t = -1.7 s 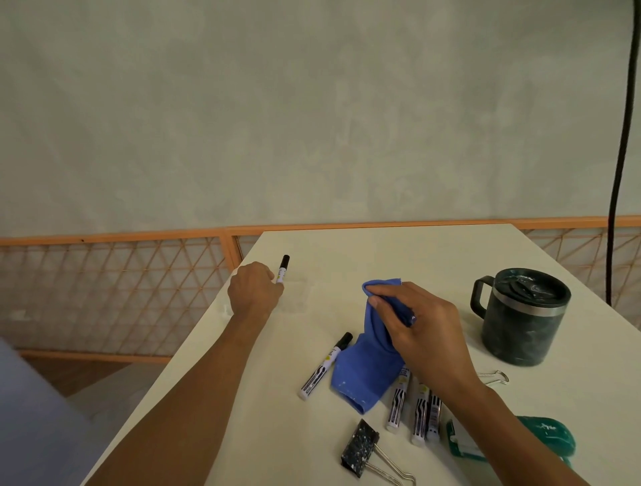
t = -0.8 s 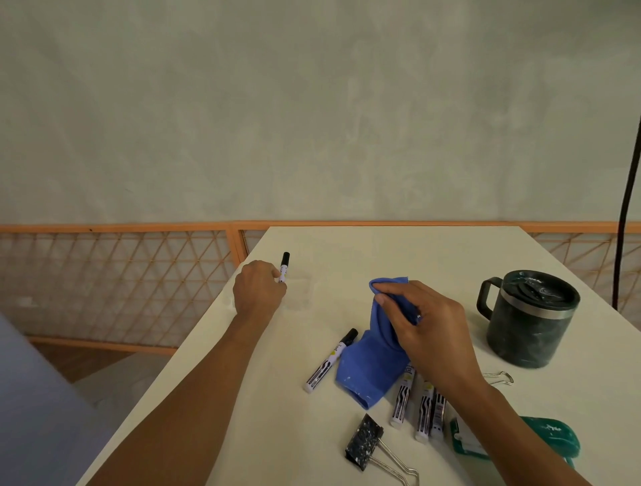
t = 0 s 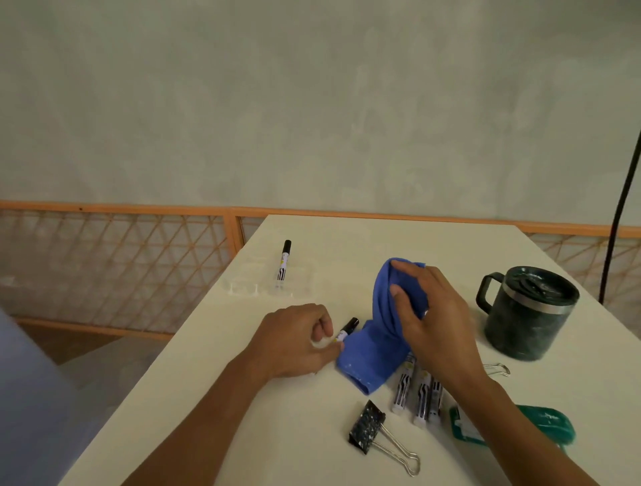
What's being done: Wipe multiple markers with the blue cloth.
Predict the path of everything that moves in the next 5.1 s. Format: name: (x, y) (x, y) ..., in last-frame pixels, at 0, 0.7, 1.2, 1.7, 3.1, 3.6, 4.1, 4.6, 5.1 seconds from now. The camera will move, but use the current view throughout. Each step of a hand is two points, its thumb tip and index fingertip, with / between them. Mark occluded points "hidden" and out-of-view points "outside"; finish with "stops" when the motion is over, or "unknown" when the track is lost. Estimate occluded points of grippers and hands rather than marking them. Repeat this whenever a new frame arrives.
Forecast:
white marker with black cap: (340, 338) (360, 293) (353, 299) (362, 302) (359, 294) (372, 302) (364, 301) (370, 295) (379, 303)
left hand: (342, 343)/(324, 333) (350, 304)/(349, 299) (347, 300)/(350, 294) (357, 306)/(357, 298) (349, 299)/(349, 291) (359, 311)/(359, 301) (358, 308)/(356, 303) (358, 305)/(354, 299) (369, 313)/(364, 305)
right hand: (400, 288)/(397, 263) (401, 291)/(408, 281) (400, 283)/(400, 266) (407, 281)/(407, 271) (401, 285)/(396, 271) (410, 287)/(407, 279) (396, 282)/(400, 271) (431, 275)/(422, 278) (419, 281)/(415, 279)

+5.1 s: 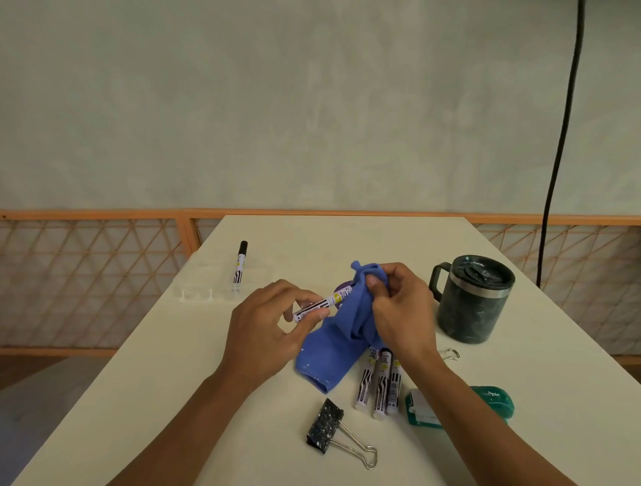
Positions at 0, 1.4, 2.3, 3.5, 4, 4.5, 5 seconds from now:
white marker with black cap: (332, 300) (319, 283) (326, 295) (324, 298) (318, 306) (307, 297) (280, 283)
blue cloth: (347, 329) (350, 322) (347, 324) (324, 344) stops
left hand: (324, 311)/(318, 303) (303, 297)/(299, 296) (310, 304)/(303, 296) (278, 272)/(283, 293) (289, 283)/(290, 305) (270, 277)/(276, 284) (240, 261)/(250, 262)
right hand: (372, 275)/(368, 273) (382, 264)/(379, 260) (365, 265)/(365, 267) (321, 299)/(314, 299) (310, 309)/(310, 301) (323, 305)/(328, 311) (321, 308)/(325, 319)

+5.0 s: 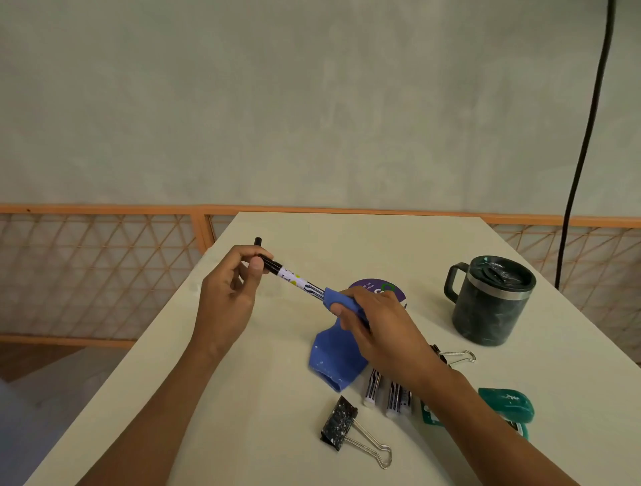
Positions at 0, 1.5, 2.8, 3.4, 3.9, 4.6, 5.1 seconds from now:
white marker with black cap: (295, 280) (290, 266) (322, 279) (328, 290) (313, 268) (258, 245) (256, 256)
blue cloth: (338, 342) (355, 329) stops
left hand: (257, 257)/(266, 258) (293, 274)/(297, 283) (298, 282)/(321, 302) (306, 286)/(319, 307) (287, 276)/(309, 289) (262, 254)/(255, 257) (263, 263)/(251, 260)
right hand: (336, 306)/(340, 316) (367, 279)/(371, 268) (378, 268)/(377, 262) (375, 268)/(371, 267) (387, 264)/(386, 265) (380, 273)/(378, 273) (379, 272)/(379, 272)

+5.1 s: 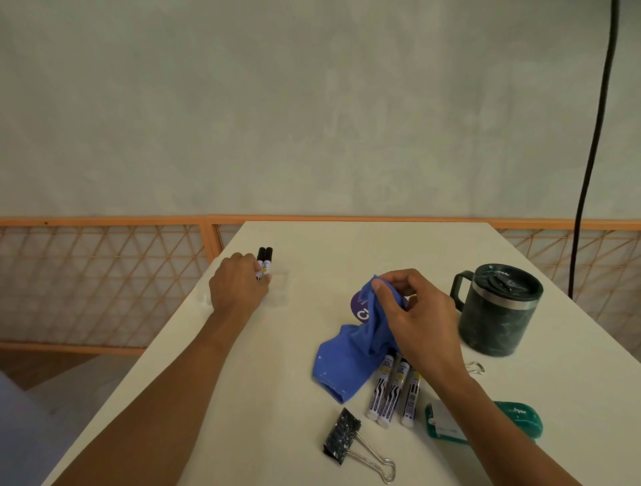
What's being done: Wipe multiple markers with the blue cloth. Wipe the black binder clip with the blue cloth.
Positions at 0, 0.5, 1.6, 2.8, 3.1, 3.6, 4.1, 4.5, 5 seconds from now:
blue cloth: (361, 341) (360, 340) (364, 337) (364, 336) (367, 334) (366, 335) (357, 340) (356, 338) (349, 349)
black binder clip: (346, 438) (346, 438) (346, 438) (346, 438) (346, 438) (341, 425) (308, 299) (309, 304) (331, 316)
left hand: (267, 272)/(255, 270) (315, 281)/(316, 274) (371, 314)/(374, 314) (361, 438)/(314, 406) (360, 476)/(345, 395) (342, 451)/(362, 406) (316, 317)/(309, 283) (319, 317)/(310, 284) (330, 326)/(332, 294)
right hand: (381, 282)/(381, 282) (381, 279)/(379, 278) (375, 284)/(377, 275) (391, 283)/(392, 274) (391, 282)/(392, 275) (383, 292)/(386, 281) (383, 287)/(382, 277) (384, 285)/(381, 274) (360, 311)/(357, 308)

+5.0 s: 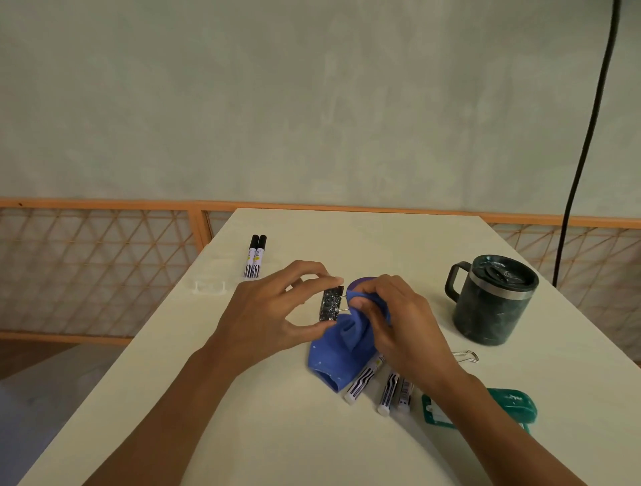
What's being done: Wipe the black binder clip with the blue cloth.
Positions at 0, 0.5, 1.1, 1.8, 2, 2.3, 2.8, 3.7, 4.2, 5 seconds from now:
blue cloth: (349, 337) (351, 337) (351, 338) (361, 331) (361, 334) (357, 333) (353, 331) stops
black binder clip: (332, 304) (336, 308) (335, 303) (338, 304) (344, 321) (343, 341) (322, 289) (340, 291) (344, 305) (345, 292)
left hand: (330, 314)/(333, 282) (332, 315)/(333, 288) (328, 311)/(331, 281) (341, 331)/(328, 283) (334, 303)/(333, 289) (338, 321)/(336, 322) (307, 276)/(308, 280) (327, 281)/(329, 283) (323, 296)/(321, 300) (326, 293)/(328, 301)
right hand: (359, 299)/(357, 296) (349, 304)/(348, 296) (357, 302)/(361, 305) (374, 278)/(379, 275) (369, 283)/(371, 278) (353, 297)/(354, 292) (370, 281)/(365, 260) (361, 284)/(360, 285) (357, 293)/(356, 288) (355, 287)/(370, 280)

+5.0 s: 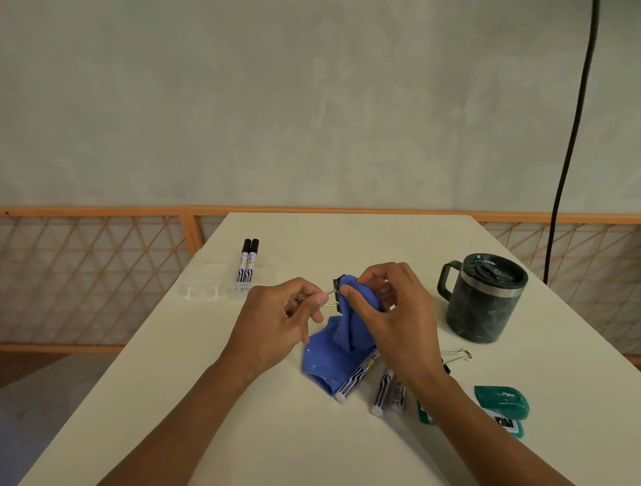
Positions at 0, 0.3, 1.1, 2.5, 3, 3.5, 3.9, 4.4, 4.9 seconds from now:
black binder clip: (338, 295) (330, 286) (338, 281) (334, 289) (333, 280) (329, 284) (327, 290) (328, 300) (319, 300)
left hand: (319, 295)/(321, 303) (308, 290)/(311, 296) (314, 292)/(317, 299) (311, 292)/(310, 294) (311, 290)/(307, 278) (305, 290)/(309, 273) (308, 290)/(313, 281) (304, 279)/(308, 272) (302, 279)/(304, 278)
right hand: (347, 289)/(363, 281) (345, 296)/(352, 284) (348, 291)/(360, 282) (363, 285)/(367, 273) (357, 286)/(350, 281) (352, 294)/(345, 291) (351, 297)/(348, 273) (358, 295)/(349, 285) (353, 310)/(335, 295)

